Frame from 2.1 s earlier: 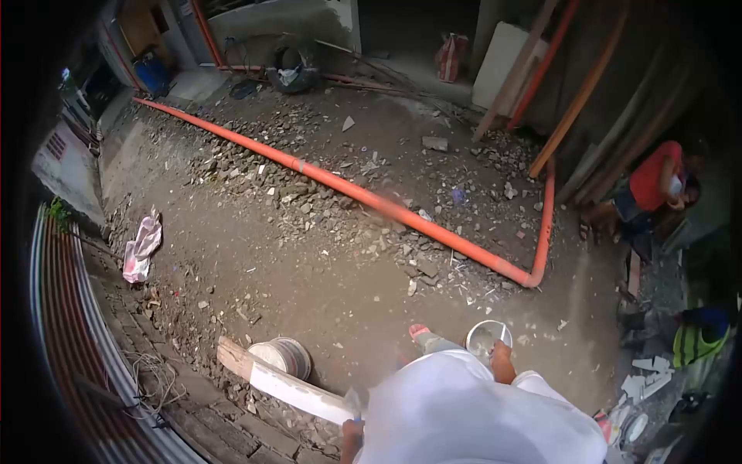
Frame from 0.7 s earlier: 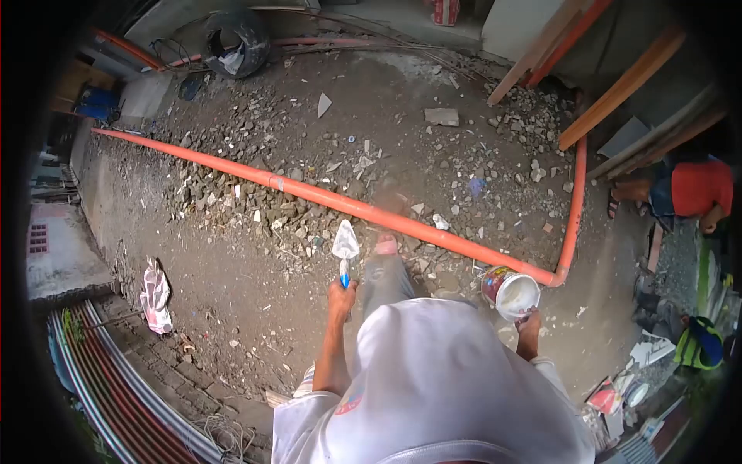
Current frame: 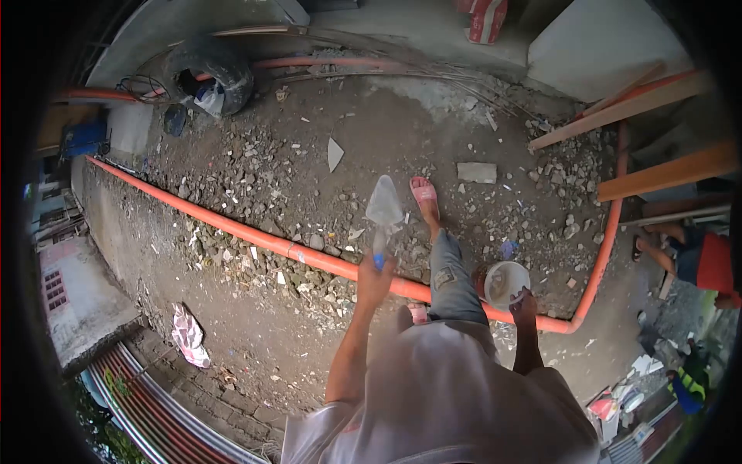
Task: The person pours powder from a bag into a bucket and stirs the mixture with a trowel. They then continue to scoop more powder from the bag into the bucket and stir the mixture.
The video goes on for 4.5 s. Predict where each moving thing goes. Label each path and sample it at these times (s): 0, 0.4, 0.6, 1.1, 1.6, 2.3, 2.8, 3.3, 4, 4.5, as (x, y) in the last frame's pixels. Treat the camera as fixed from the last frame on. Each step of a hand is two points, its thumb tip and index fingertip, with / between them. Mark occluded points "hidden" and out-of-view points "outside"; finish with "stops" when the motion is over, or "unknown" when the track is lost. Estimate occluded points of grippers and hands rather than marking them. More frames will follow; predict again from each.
small white plastic bucket: (506, 285) (482, 165) (465, 114) (465, 84) (465, 97) stops
blue-handled trowel: (383, 217) (367, 156) (357, 143) (340, 102) (388, 18) outside outside outside outside (428, 43)
red and white cement bag: (483, 20) (483, 20) (483, 20) (483, 20) (483, 20) (481, 12) (471, 22) (442, 11) (380, 32) (365, 120)
left hand: (391, 260)/(387, 261) (373, 166)/(369, 176) (357, 152)/(346, 152) (330, 106)/(322, 103) (333, 62)/(325, 56) outside outside outside outside (405, 36)/(407, 34)
right hand: (523, 292)/(519, 295) (494, 177)/(495, 179) (481, 114)/(478, 118) (471, 80)/(467, 83) (463, 55)/(464, 68) outside outside outside outside (366, 154)/(368, 151)

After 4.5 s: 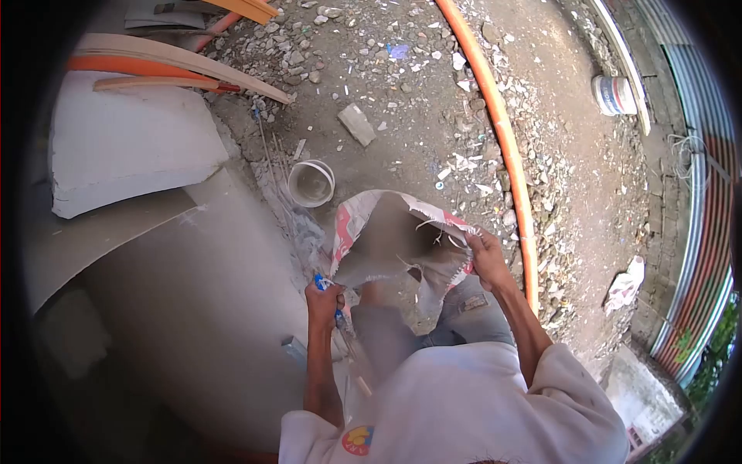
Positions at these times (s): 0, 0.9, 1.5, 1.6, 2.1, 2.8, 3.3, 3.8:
blue-handled trowel: (313, 258) (376, 246) (360, 257) stops
red and white cement bag: (400, 246) (440, 197) (444, 186) (444, 185) (422, 202) (406, 213) (418, 212) (415, 199)
left hand: (339, 286)/(336, 286) (396, 256)/(394, 259) (403, 246)/(386, 244) (412, 227)/(392, 228) (378, 217)/(379, 212) (412, 197)/(416, 178) (412, 196)/(417, 187) (413, 168)/(414, 167)
right hand: (469, 235)/(463, 235) (489, 200)/(503, 191) (488, 221)/(487, 226) (488, 222)/(484, 226) (509, 216)/(501, 214) (509, 213)/(499, 210) (516, 201)/(503, 203) (503, 192)/(497, 200)

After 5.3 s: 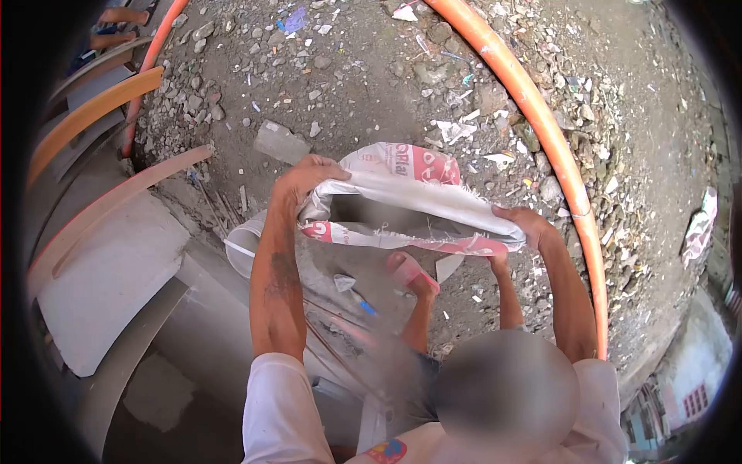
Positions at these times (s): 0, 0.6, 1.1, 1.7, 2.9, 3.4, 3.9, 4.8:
red and white cement bag: (408, 203) (376, 212) (369, 229) (368, 240) (376, 240) (387, 217) (392, 222) (381, 203)
left hand: (348, 171)/(345, 178) (353, 230)/(329, 241) (317, 269)/(325, 251) (358, 289)/(361, 286) (342, 305)/(345, 303) (345, 263)/(344, 255) (318, 272)/(318, 264) (283, 195)/(283, 199)
right hand: (496, 204)/(491, 222) (371, 209)/(367, 177) (344, 158)/(353, 160) (425, 252)/(442, 238) (452, 259)/(461, 256) (438, 267)/(436, 253) (469, 256)/(477, 249) (465, 202)/(467, 196)

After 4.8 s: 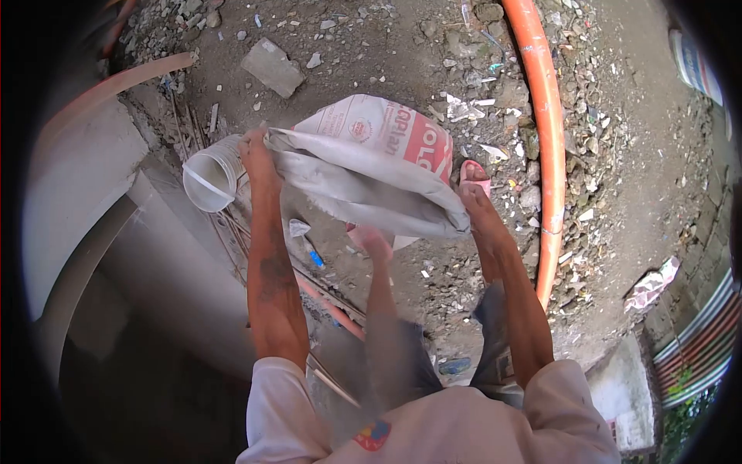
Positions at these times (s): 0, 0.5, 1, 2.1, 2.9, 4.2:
red and white cement bag: (371, 166) (372, 158) (370, 169) (340, 153) (332, 140) (353, 141)
left hand: (263, 129)/(260, 132) (337, 168)/(344, 177) (310, 208)/(316, 216) (230, 156)/(253, 166) (239, 132)/(251, 147) (293, 205)/(295, 204)
right hand: (460, 193)/(461, 185) (362, 155)/(369, 143) (324, 138)/(336, 131) (390, 115)/(385, 109) (311, 69)/(328, 82) (359, 196)/(366, 186)

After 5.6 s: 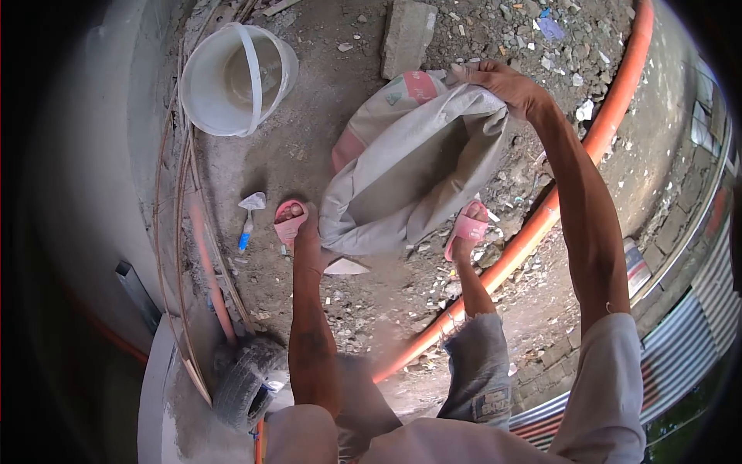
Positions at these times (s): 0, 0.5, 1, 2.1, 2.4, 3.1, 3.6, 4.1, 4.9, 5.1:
blue-handled trowel: (249, 216) (249, 216) hidden (246, 225) (352, 236) (418, 177) (432, 186) (434, 203) (164, 180) (168, 133)
left hand: (309, 204)/(326, 201) (396, 160)/(377, 122) (346, 93)/(336, 108) (262, 255)/(253, 247) (332, 282)/(315, 263) (397, 195)/(380, 188) (420, 195)/(405, 188) (407, 222)/(390, 216) (183, 223)/(194, 225) (180, 173)/(187, 186)
right hand: (455, 70)/(450, 82) (488, 173)/(493, 173) (503, 152)/(477, 158) (421, 283)/(418, 276) (459, 217)/(457, 208) (501, 169)/(467, 158) (459, 187)/(453, 173) (496, 241)/(479, 233) (283, 155)/(325, 116) (249, 129)/(291, 89)

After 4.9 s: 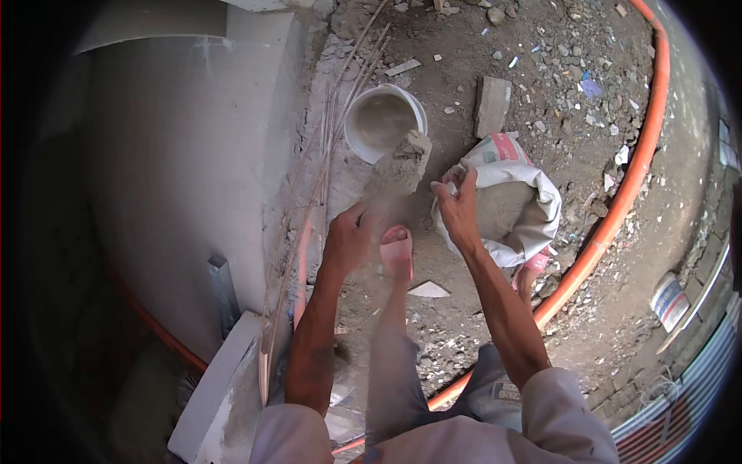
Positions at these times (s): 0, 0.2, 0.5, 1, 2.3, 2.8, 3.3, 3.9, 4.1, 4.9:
small white plastic bucket: (385, 123) (385, 123) (389, 125) (385, 124) (579, 175) (573, 186) (573, 186) (573, 186) (575, 187) (595, 203)
blue-handled trowel: (394, 180) (370, 156) (379, 136) (379, 137) (496, 232) (488, 221) (499, 228) (513, 224) (511, 226) (574, 234)
left hand: (373, 213)/(371, 219) (357, 183)/(354, 194) (373, 151)/(373, 174) (379, 155)/(366, 159) (500, 260)/(485, 256) (490, 244)/(478, 239) (502, 234)/(489, 235) (509, 233)/(494, 237) (505, 239)/(491, 239) (565, 253)/(558, 255)
right hand: (439, 184)/(462, 164) (409, 164)/(435, 143) (414, 150)/(418, 142) (410, 140)/(411, 127) (591, 204)/(593, 192) (580, 229)/(572, 228) (531, 218)/(527, 217) (584, 222)/(569, 214) (575, 214)/(574, 208) (587, 332)/(589, 319)

